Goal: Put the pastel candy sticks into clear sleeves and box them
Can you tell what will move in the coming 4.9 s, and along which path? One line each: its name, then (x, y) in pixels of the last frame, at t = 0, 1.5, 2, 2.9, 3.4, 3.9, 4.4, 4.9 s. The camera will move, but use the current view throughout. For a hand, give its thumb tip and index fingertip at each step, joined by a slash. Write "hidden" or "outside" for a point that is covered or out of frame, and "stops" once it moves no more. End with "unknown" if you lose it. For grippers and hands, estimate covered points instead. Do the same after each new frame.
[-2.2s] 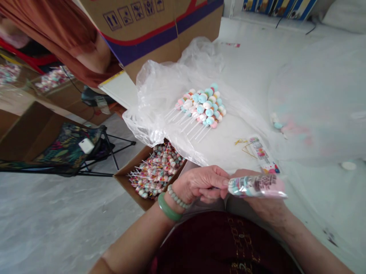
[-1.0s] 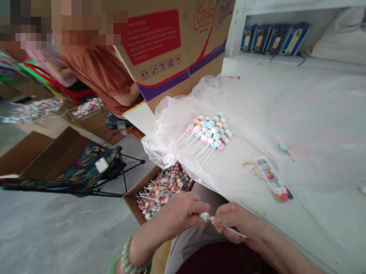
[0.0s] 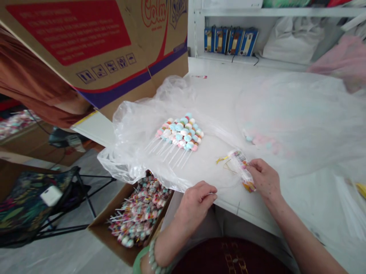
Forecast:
clear printed sleeve: (242, 170) (151, 188) (157, 195) (191, 165) (181, 156) (175, 159) stops
pastel marshmallow candy stick: hidden (171, 132) (176, 125) (223, 153) (215, 172) (211, 178) stops
left hand: (215, 196)/(219, 197) (161, 176)/(168, 175) (167, 181)/(173, 187) (187, 160)/(187, 159) (180, 158)/(180, 156) (177, 157)/(177, 156) (176, 159)/(176, 160) (179, 160)/(180, 162)
right hand: (248, 165)/(247, 167) (168, 136)/(177, 144) (180, 143)/(182, 148) (234, 181)/(233, 187) (238, 196)/(234, 195) (234, 199)/(232, 201) (232, 201)/(231, 204) (231, 202)/(231, 207)

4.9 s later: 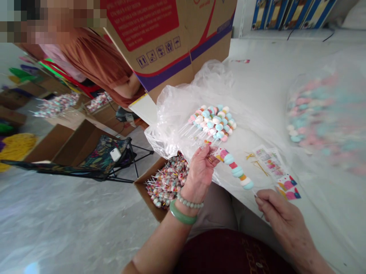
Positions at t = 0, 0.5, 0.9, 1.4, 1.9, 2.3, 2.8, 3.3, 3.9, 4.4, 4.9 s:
clear printed sleeve: (208, 144) (211, 145) (213, 144) (216, 150) (216, 149) (221, 149) (219, 150) (212, 141) stops
pastel marshmallow candy stick: (237, 170) (238, 171) (233, 176) (240, 168) (236, 170) (235, 169) (233, 169) (229, 159) (229, 159) (234, 158) (231, 161)
left hand: (208, 145)/(209, 147) (212, 144)/(211, 147) (217, 145)/(216, 148) (218, 149)/(217, 152) (223, 151)/(223, 154) (230, 155)/(234, 158) (225, 153)/(234, 160) (225, 145)/(229, 140) (221, 133)/(231, 144) (221, 137)/(230, 147) (222, 138)/(232, 148)
right hand: (258, 200)/(256, 206) (255, 197)/(257, 206) (253, 201)/(255, 208) (257, 193)/(258, 199) (255, 194)/(255, 202) (250, 197)/(252, 200) (248, 195)/(248, 199) (243, 182)/(243, 185) (245, 183)/(242, 189) (256, 183)/(254, 183) (248, 183)/(247, 190)

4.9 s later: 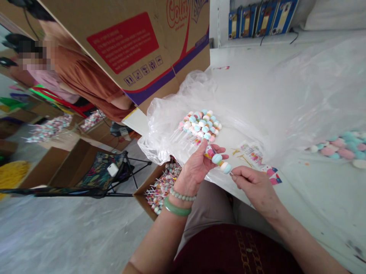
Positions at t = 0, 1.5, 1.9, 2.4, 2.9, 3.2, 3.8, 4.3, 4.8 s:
clear printed sleeve: (197, 142) (202, 144) (202, 144) (204, 143) (205, 144) (202, 145) (207, 146) (210, 146) (203, 146)
pastel marshmallow candy stick: (216, 158) (222, 155) (218, 162) (219, 160) (221, 160) (222, 160) (223, 161) (225, 161) (220, 160)
left hand: (206, 139)/(216, 147) (208, 142)/(210, 146) (212, 142)/(216, 147) (209, 142)/(220, 148) (215, 145)/(219, 150) (213, 146)/(216, 147) (216, 147)/(221, 151) (221, 149)/(225, 154) (212, 147)/(216, 149)
right hand: (232, 176)/(232, 182) (237, 172)/(237, 177) (235, 177)/(234, 182) (232, 176)/(233, 181) (239, 178)/(235, 180) (241, 173)/(239, 175) (236, 178)/(239, 184) (238, 178)/(237, 187) (234, 177)/(234, 182)

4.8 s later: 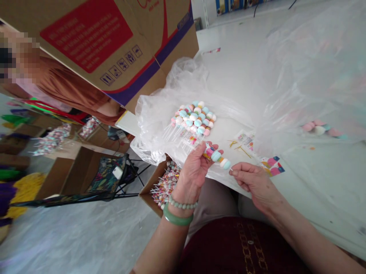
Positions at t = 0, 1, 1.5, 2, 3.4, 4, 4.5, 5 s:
clear printed sleeve: (195, 142) (201, 143) (199, 136) (205, 138) (185, 129) (180, 119) (182, 114) (184, 117)
pastel marshmallow candy stick: (215, 155) (217, 156) (217, 152) (221, 153) (204, 149) (202, 135) (200, 127) (199, 130)
left hand: (205, 142)/(210, 144) (210, 144)/(214, 148) (202, 134)/(208, 134) (211, 136)/(217, 139) (181, 116)/(187, 126) (184, 102)/(191, 112) (182, 102)/(189, 110) (183, 106)/(191, 110)
right hand: (231, 172)/(232, 177) (232, 171)/(235, 176) (235, 168)/(232, 173) (235, 168)/(239, 175) (226, 170)/(230, 181) (225, 158)/(227, 164) (219, 149)/(217, 154) (215, 147)/(206, 130)

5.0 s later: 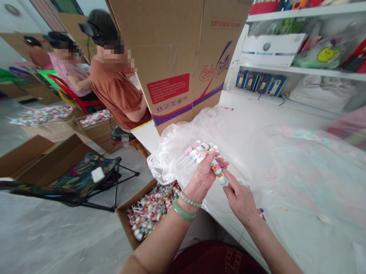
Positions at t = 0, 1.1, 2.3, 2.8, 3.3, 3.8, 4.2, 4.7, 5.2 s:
left hand: (214, 151)/(217, 155) (216, 155)/(224, 160) (209, 152)/(217, 151) (212, 150)/(215, 152) (215, 155)/(219, 157) (215, 156)/(222, 158) (209, 153)/(213, 155) (214, 156)/(218, 158) (216, 157)/(218, 157)
right hand: (227, 186)/(222, 171) (229, 182)/(236, 187) (226, 187)/(225, 189) (221, 187)/(221, 193) (222, 190)/(225, 197) (223, 189)/(224, 194) (220, 189)/(222, 192) (225, 187)/(227, 195) (223, 188)/(226, 195)

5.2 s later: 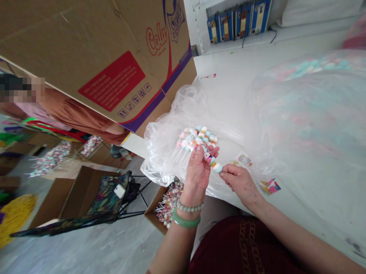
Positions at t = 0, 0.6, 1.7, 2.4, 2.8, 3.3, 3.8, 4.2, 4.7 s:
left hand: (201, 145)/(205, 143) (207, 146)/(213, 147) (214, 150)/(216, 152) (207, 150)/(209, 149) (213, 151)/(211, 151) (203, 148)/(206, 147) (200, 145)/(200, 145) (209, 149)/(211, 152) (210, 149)/(210, 150)
right hand: (220, 174)/(225, 181) (220, 174)/(223, 178) (224, 170)/(225, 172) (225, 172)/(226, 173) (225, 170)/(227, 171) (223, 173)/(225, 176) stops

